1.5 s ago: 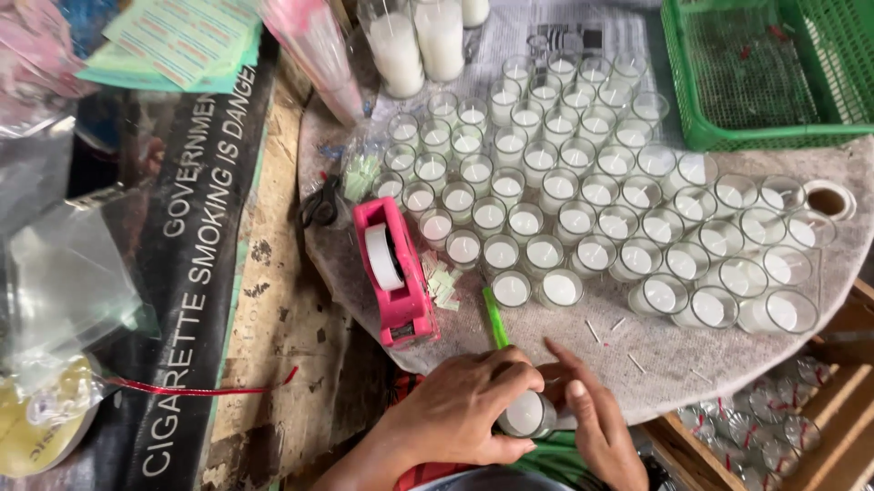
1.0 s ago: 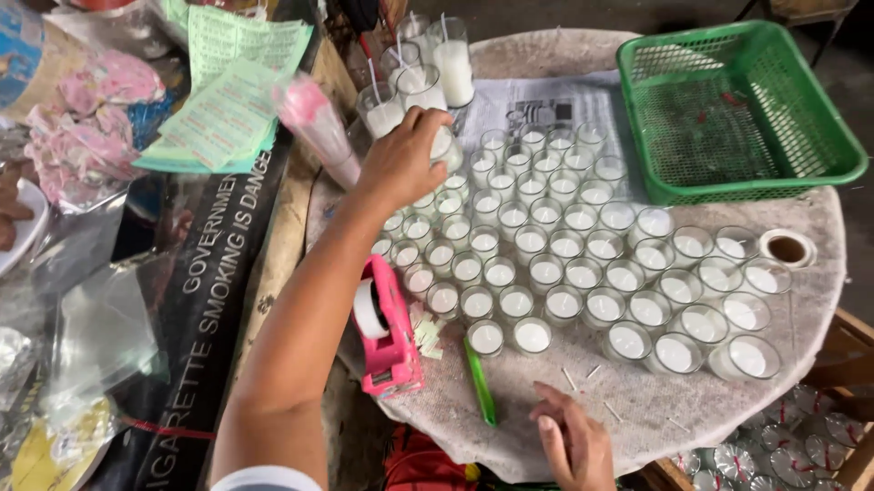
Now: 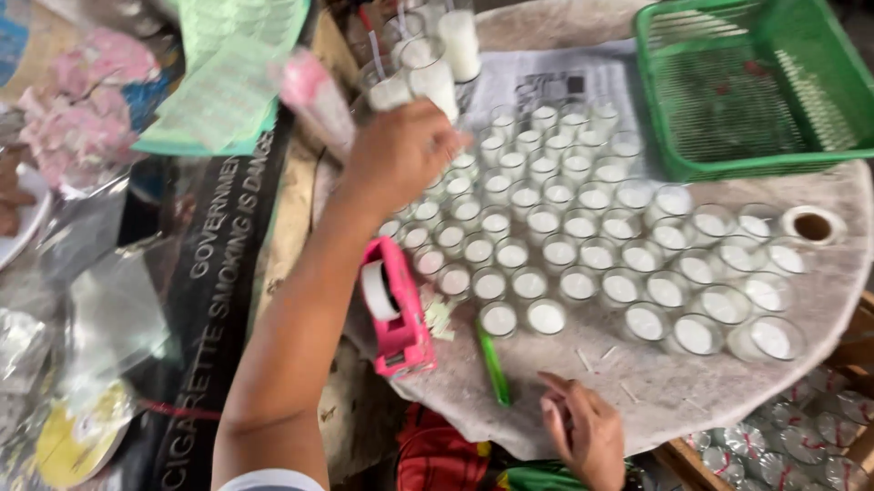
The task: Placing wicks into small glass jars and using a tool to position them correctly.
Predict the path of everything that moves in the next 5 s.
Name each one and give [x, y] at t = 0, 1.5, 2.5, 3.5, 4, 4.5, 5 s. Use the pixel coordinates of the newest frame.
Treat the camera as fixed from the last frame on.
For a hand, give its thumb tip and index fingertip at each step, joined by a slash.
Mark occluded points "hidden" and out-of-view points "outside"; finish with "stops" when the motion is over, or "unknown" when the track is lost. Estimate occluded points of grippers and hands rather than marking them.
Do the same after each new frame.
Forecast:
small glass jar candle: [767, 340] [767, 340] [767, 340] [767, 340] [767, 340] [654, 400] [561, 415]
small pale green paper label: hidden [491, 399] [411, 391] [483, 396] [475, 394] [468, 392] [463, 394]
small pale green paper label: hidden hidden [456, 359] [439, 352] stops
left hand: [461, 140]/[448, 148] [468, 421]/[478, 413] [398, 396]/[395, 403] [469, 392]/[464, 397] [460, 390]/[456, 397] [452, 387]/[451, 397] [448, 390]/[445, 398]
right hand: [546, 401]/[543, 375] [504, 409]/[496, 418] [452, 376]/[452, 354] [534, 398]/[526, 395] [723, 348]/[798, 340] [625, 384]/[668, 376] [574, 409]/[559, 390]

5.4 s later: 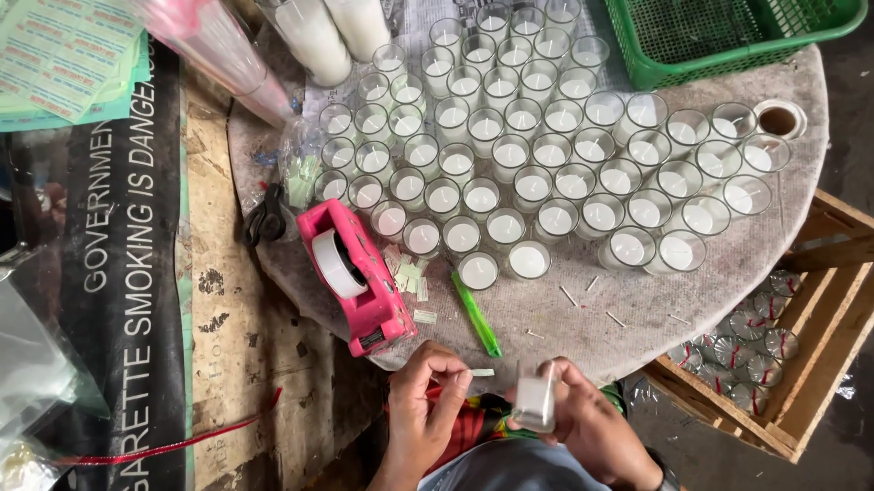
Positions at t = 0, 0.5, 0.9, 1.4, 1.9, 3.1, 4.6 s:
small glass jar candle: [535, 398] [533, 371] [515, 364] [513, 363] [510, 364] [510, 364] [405, 358]
small pale green paper label: [482, 372] [512, 392] [517, 375] [515, 370] [515, 372] [515, 374] [406, 363]
left hand: [464, 369]/[461, 377] [497, 385]/[491, 395] [505, 370]/[497, 387] [509, 376]/[500, 382] [510, 373]/[494, 385] [507, 375]/[486, 386] [357, 373]/[363, 381]
right hand: [557, 376]/[539, 375] [549, 376]/[522, 353] [544, 351]/[507, 320] [519, 377]/[512, 318] [513, 379]/[509, 316] [511, 385]/[509, 317] [398, 377]/[402, 303]

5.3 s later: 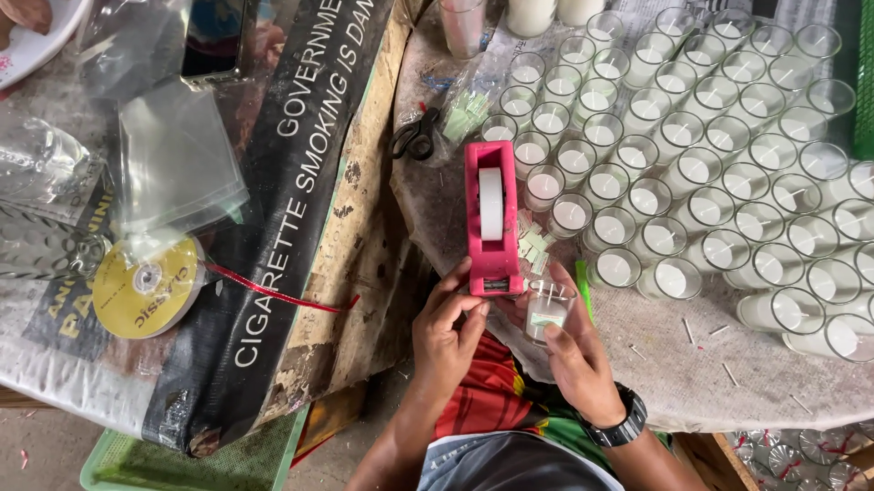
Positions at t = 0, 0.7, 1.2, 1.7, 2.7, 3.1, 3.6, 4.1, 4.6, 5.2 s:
small glass jar candle: [548, 311] [588, 363] [597, 368] [600, 370] [603, 365] stops
small pale green paper label: [548, 319] [589, 370] hidden hidden hidden [604, 376] [610, 370] [605, 369] hidden hidden
left hand: [482, 306]/[481, 310] [583, 377]/[564, 379] [592, 379]/[564, 369] [593, 372]/[571, 362] [596, 369]/[574, 357] [596, 369]/[574, 357] [604, 373]/[567, 362] [604, 360]/[579, 361] stops
right hand: [549, 328]/[556, 267] [588, 377]/[587, 314] [593, 387]/[597, 321] [596, 385]/[602, 322] [599, 382]/[604, 319] [606, 386]/[602, 320] [623, 370]/[607, 311] [612, 373]/[605, 311] [616, 366]/[604, 313] [616, 366]/[600, 313]

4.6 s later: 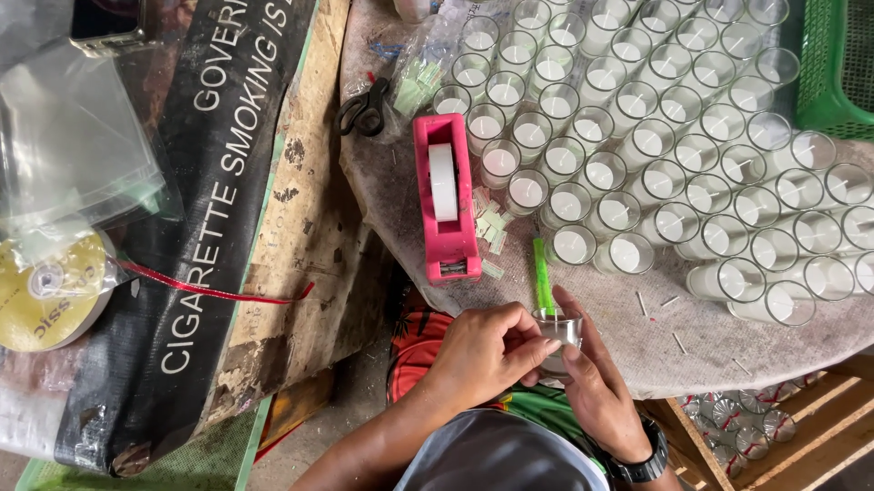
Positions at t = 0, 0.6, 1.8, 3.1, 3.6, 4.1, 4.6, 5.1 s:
small glass jar candle: [560, 345] [561, 345] [561, 346] [567, 355] [571, 351] [608, 354] [599, 317] [595, 289]
small pale green paper label: hidden hidden hidden [567, 371] [573, 364] [604, 372] hidden hidden
left hand: [557, 341]/[532, 345] [555, 346]/[532, 351] [553, 351]/[526, 354] [556, 371]/[528, 352] [570, 378]/[537, 341] [584, 391]/[556, 358] [583, 380]/[558, 356] [582, 364]/[593, 346]
right hand: [571, 347]/[561, 293] [571, 348]/[557, 293] [576, 348]/[560, 290] [595, 353]/[557, 304] [614, 355]/[566, 301] [637, 358]/[603, 310] [588, 336]/[616, 288] [605, 332]/[616, 322]

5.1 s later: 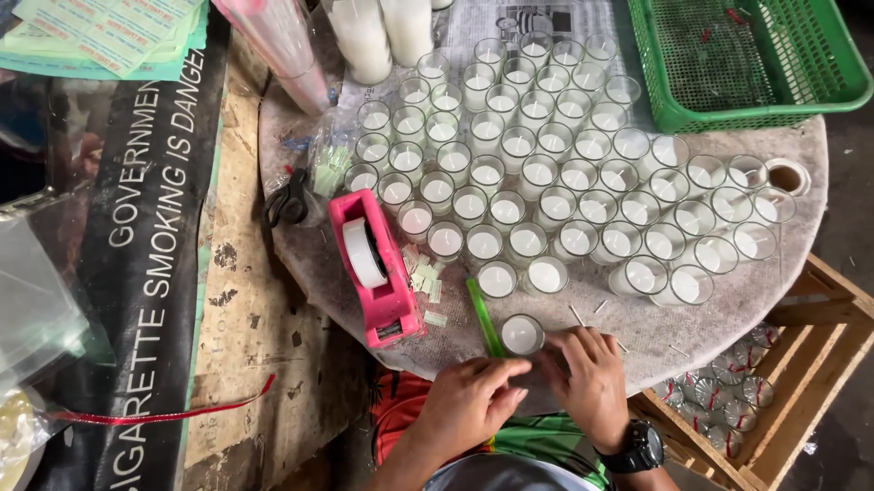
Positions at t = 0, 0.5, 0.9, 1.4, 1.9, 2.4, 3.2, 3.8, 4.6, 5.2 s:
small glass jar candle: [684, 285] [684, 285] [691, 298] [565, 370] [542, 401] [537, 406] [513, 383] [513, 381] [514, 380] [509, 385]
small pale green paper label: [434, 318] [434, 318] [434, 318] [450, 334] [471, 355] [498, 382] [504, 384] [513, 391] [511, 389] [509, 399]
left hand: [522, 391]/[528, 372] [514, 374]/[508, 365] [407, 356]/[407, 347] [460, 364]/[462, 334] [478, 348]/[480, 340] [486, 382]/[480, 378] [496, 385]/[479, 395] [499, 390]/[479, 399] [499, 389]/[480, 402] [486, 388]/[476, 372]
right hand: [544, 353]/[549, 342] [672, 316]/[715, 304] [664, 304]/[729, 283] [561, 396]/[588, 341] [563, 408]/[533, 366] [552, 426]/[513, 375] [526, 381]/[502, 335] [516, 393]/[501, 339] [512, 393]/[502, 341] [504, 405]/[504, 342]

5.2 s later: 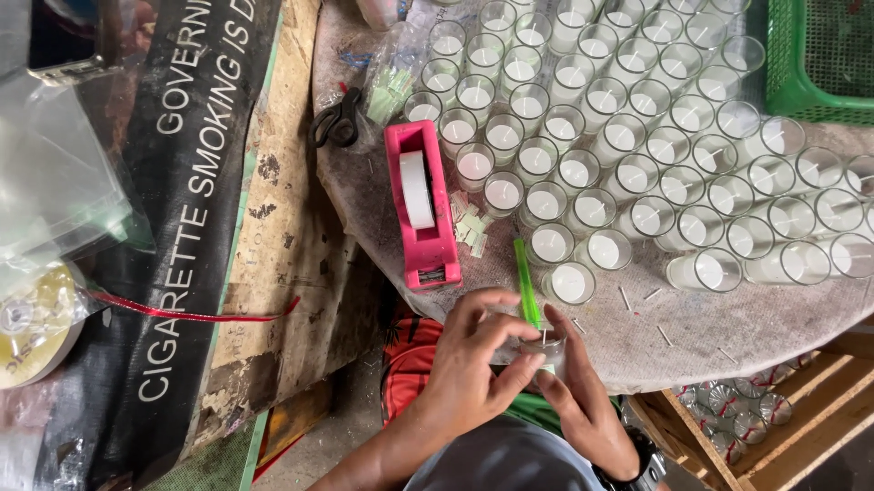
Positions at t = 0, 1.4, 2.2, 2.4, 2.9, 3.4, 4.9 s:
small glass jar candle: [545, 355] [551, 356] [453, 354] [450, 352] [510, 361] [507, 358] [526, 367]
small pale green paper label: [545, 368] [550, 370] [450, 373] [446, 370] [511, 376] [509, 367] [528, 378]
left hand: [538, 354]/[528, 336] [392, 360]/[380, 361] [427, 266]/[428, 272] [432, 309]/[436, 311] [425, 295]/[421, 295] [464, 349]/[467, 343] [524, 373]/[510, 335]
right hand: [544, 374]/[552, 311] [551, 324]/[545, 314] [453, 377]/[456, 293] [448, 374]/[451, 290] [510, 380]/[506, 310] [515, 368]/[498, 310] [533, 387]/[527, 319]

